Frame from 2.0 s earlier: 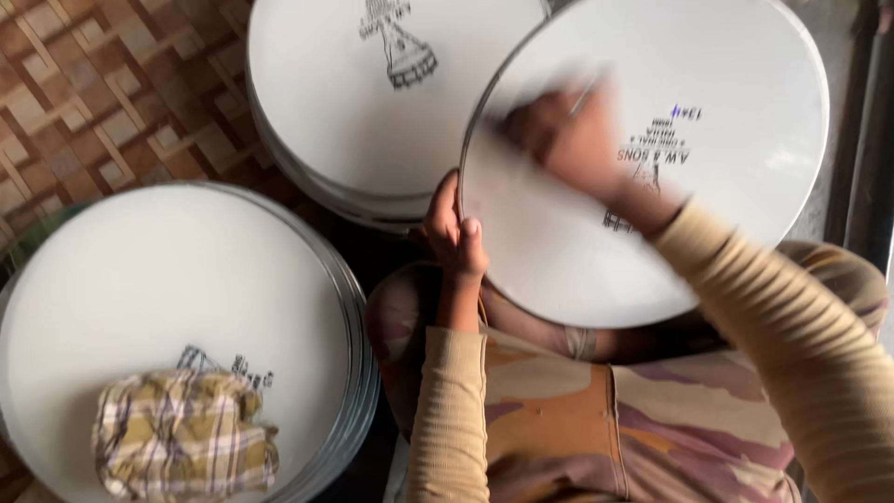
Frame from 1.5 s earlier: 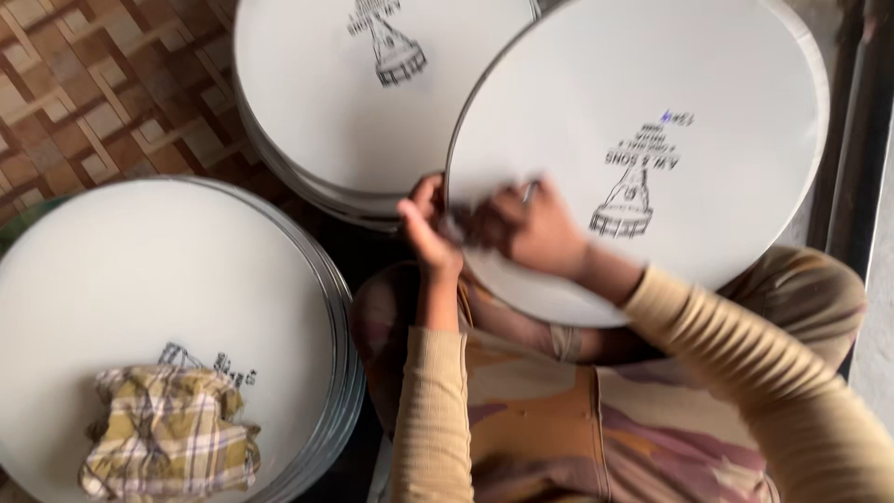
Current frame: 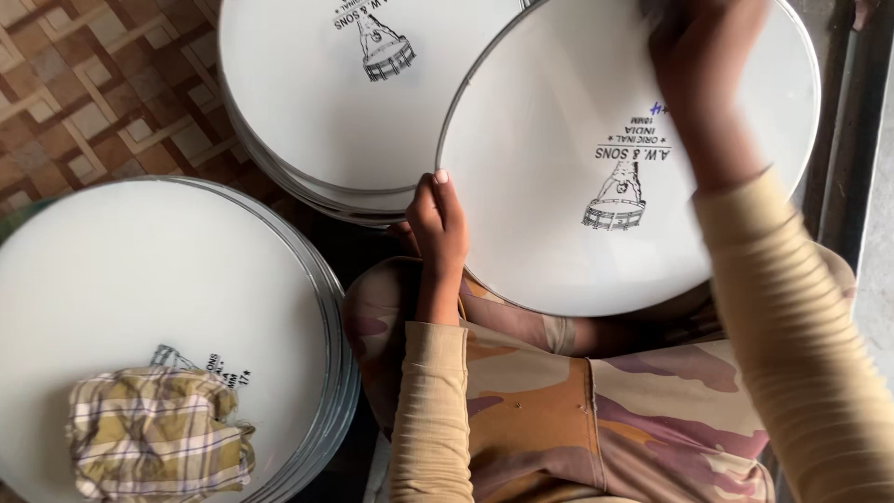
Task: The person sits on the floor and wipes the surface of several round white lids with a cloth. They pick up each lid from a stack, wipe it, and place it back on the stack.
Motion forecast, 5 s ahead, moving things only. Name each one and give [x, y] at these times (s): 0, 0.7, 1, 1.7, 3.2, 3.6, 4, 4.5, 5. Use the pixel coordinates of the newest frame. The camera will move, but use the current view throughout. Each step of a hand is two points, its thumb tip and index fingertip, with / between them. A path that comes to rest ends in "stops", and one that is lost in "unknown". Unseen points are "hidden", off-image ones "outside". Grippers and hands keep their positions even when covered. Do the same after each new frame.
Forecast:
round white lid with printed logo: [627, 137] [603, 145] [607, 132] [628, 142] [602, 157] [594, 168] [600, 164] [602, 170] [605, 162]
small crumpled grey cloth: [659, 14] [575, 168] [602, 121] outside [665, 286] [632, 313] [753, 129] [567, 24] outside
right hand: [640, 35]/[632, 29] [599, 186]/[581, 171] [620, 157]/[618, 139] [654, 59]/[644, 50] [695, 292]/[660, 276] [660, 300]/[656, 283] [756, 131]/[758, 122] [582, 34]/[575, 21] [632, 3]/outside

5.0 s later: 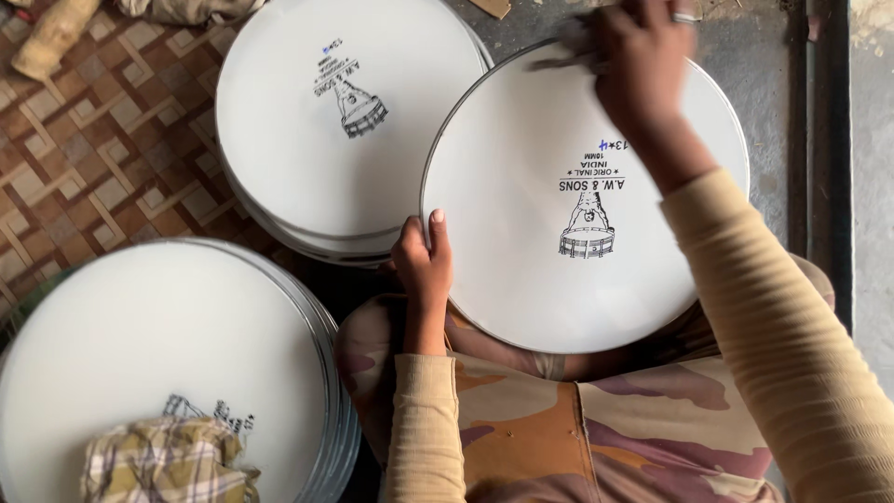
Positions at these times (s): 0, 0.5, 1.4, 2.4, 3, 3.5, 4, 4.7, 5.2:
round white lid with printed logo: [585, 193] [594, 202] [623, 175] [585, 188] [619, 255] [586, 296] [552, 281] [594, 244] [579, 219]
small crumpled grey cloth: [574, 42] [447, 273] [581, 346] [614, 311] hidden hidden [617, 329] [468, 264] [449, 292]
left hand: [437, 213]/[431, 241] [405, 240]/[439, 234] [448, 212]/[450, 232] [439, 208]/[437, 220] [592, 426]/[605, 430] [589, 424]/[594, 430] [514, 388]/[521, 349] [420, 191]/[428, 209] [391, 189]/[428, 205]
right hand: [592, 53]/[580, 30] [466, 297]/[453, 268] [608, 321]/[582, 313] [639, 312]/[630, 294] [679, 300]/[678, 282] [712, 296]/[704, 281] [644, 345]/[635, 304] [488, 269]/[474, 250] [470, 289]/[453, 274]

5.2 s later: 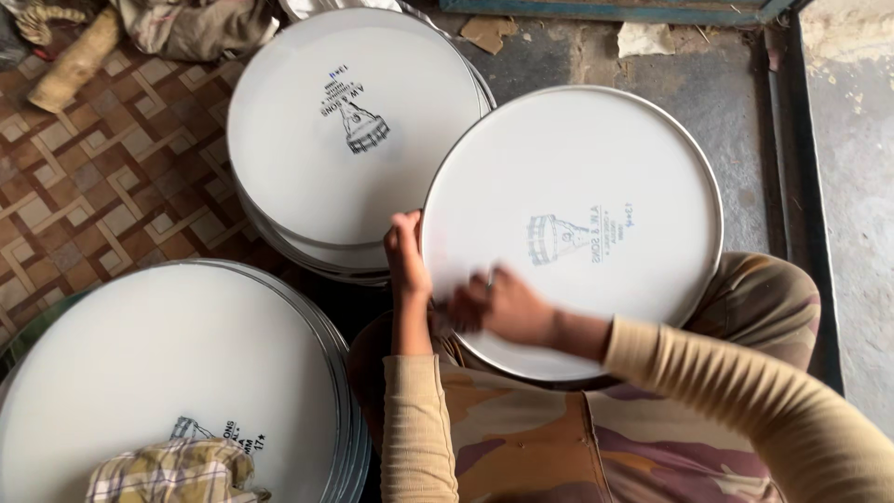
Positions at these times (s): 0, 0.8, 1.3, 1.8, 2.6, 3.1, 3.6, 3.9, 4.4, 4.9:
round white lid with printed logo: [571, 235] [575, 210] [571, 226] [570, 230] [584, 224] [604, 226] outside outside outside hidden
small crumpled grey cloth: [451, 313] [663, 108] [705, 230] [522, 365] [576, 314] [549, 386] [618, 271] [577, 295] [565, 284] [557, 284]
left hand: [393, 215]/[427, 229] [442, 214]/[430, 225] [424, 215]/[427, 233] [419, 212]/[422, 232] [439, 221]/[434, 239] [456, 238]/[441, 251] [174, 51]/[164, 80] unknown
right hand: [472, 308]/[454, 295] [665, 136]/[674, 135] [707, 239]/[697, 228] [534, 361]/[514, 347] [600, 266]/[581, 262] [565, 383]/[540, 366] [614, 282]/[618, 258] [585, 307]/[576, 278] [577, 300]/[564, 260] [575, 302]/[561, 266]

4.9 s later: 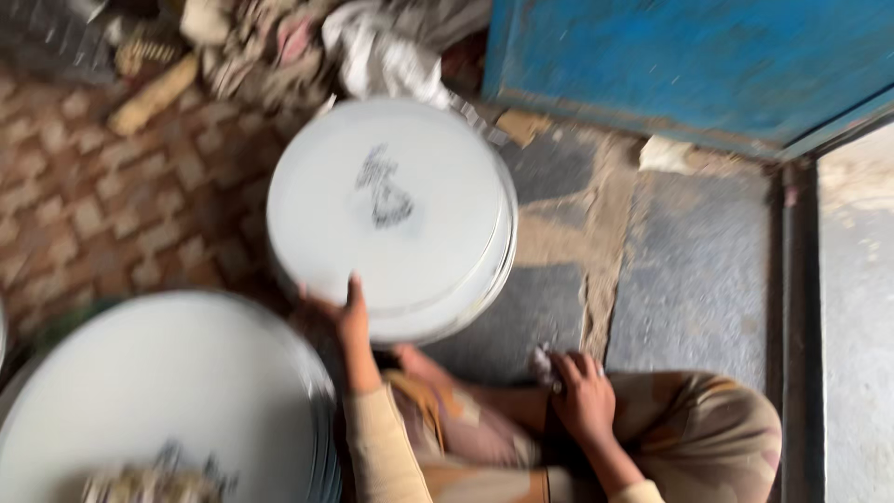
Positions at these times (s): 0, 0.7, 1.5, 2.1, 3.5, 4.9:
round white lid with printed logo: [386, 204] [386, 204] [393, 202] [421, 211] [565, 346] [573, 339]
small crumpled grey cloth: [545, 366] [589, 373] [569, 355] [530, 286] [558, 284] [441, 392]
left hand: [360, 247]/[299, 245] [324, 247]/[259, 242] [312, 222]/[269, 213] [324, 253]/[303, 255] [425, 273]/[423, 288] [435, 301]/[449, 277]
right hand: [558, 388]/[552, 349] [583, 385]/[589, 362] [569, 372]/[574, 343] [529, 292]/[529, 270] [581, 318]/[579, 291] [456, 394]/[443, 379]

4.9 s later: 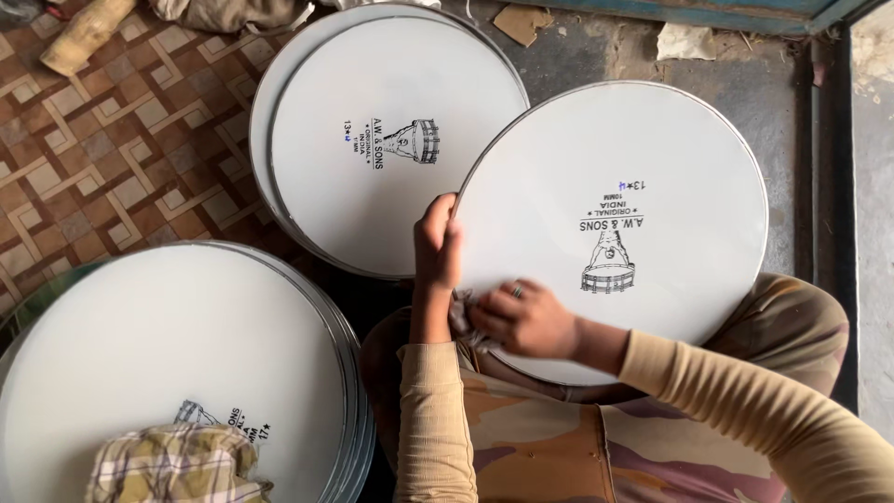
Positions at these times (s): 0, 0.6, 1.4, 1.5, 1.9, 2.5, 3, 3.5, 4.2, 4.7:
round white lid with printed logo: [610, 232] [616, 239] [596, 223] [595, 225] [596, 220] [589, 230] [593, 228] [597, 228] [608, 217] [616, 214]
small crumpled grey cloth: [469, 319] [486, 355] [642, 83] [611, 138] [679, 135] [677, 266] [666, 309] [613, 369] [502, 324] [486, 292]
left hand: [456, 219]/[462, 199] [456, 218]/[463, 194] [483, 211]/[453, 207] [480, 210]/[452, 203] [481, 211]/[453, 210] [487, 204]/[457, 204] [491, 203]/[461, 202] [486, 202]/[458, 203] [470, 200]/[453, 204] [468, 216]/[455, 195]
right hand: [485, 319]/[470, 306] [517, 301]/[496, 291] [658, 110]/[656, 93] [622, 172]/[622, 155] [681, 172]/[666, 175] [701, 282]/[690, 261] [682, 319]/[662, 301] [642, 362]/[620, 343] [531, 297]/[516, 287] [514, 260]/[500, 243]

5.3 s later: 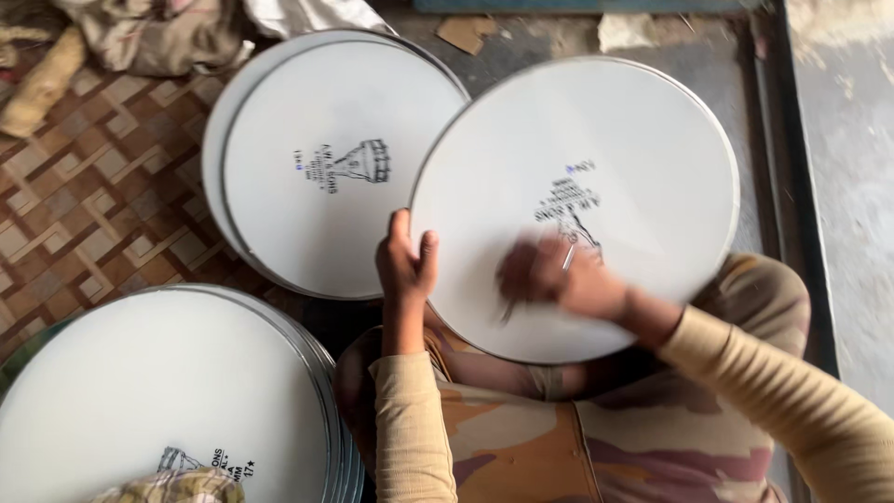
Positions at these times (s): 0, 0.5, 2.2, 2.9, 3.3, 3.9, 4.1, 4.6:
round white lid with printed logo: [573, 211] [570, 219] [559, 235] [554, 234] [534, 239] [489, 253] [492, 254] [528, 204]
small crumpled grey cloth: [514, 277] [525, 361] [526, 241] [666, 159] [551, 393] [680, 308] [671, 299] [557, 358]
left hand: [435, 232]/[420, 220] [436, 233]/[419, 226] [443, 235]/[414, 241] [443, 230]/[413, 235] [387, 260]/[380, 266] [583, 339]/[582, 338] [581, 347]/[564, 331] [368, 206]/[380, 228]
right hand: [533, 292]/[505, 290] [540, 369]/[508, 351] [569, 262]/[558, 241] [675, 176]/[665, 158] [591, 401]/[568, 386] [677, 321]/[688, 301] [670, 311]/[679, 292] [579, 352]/[567, 342]

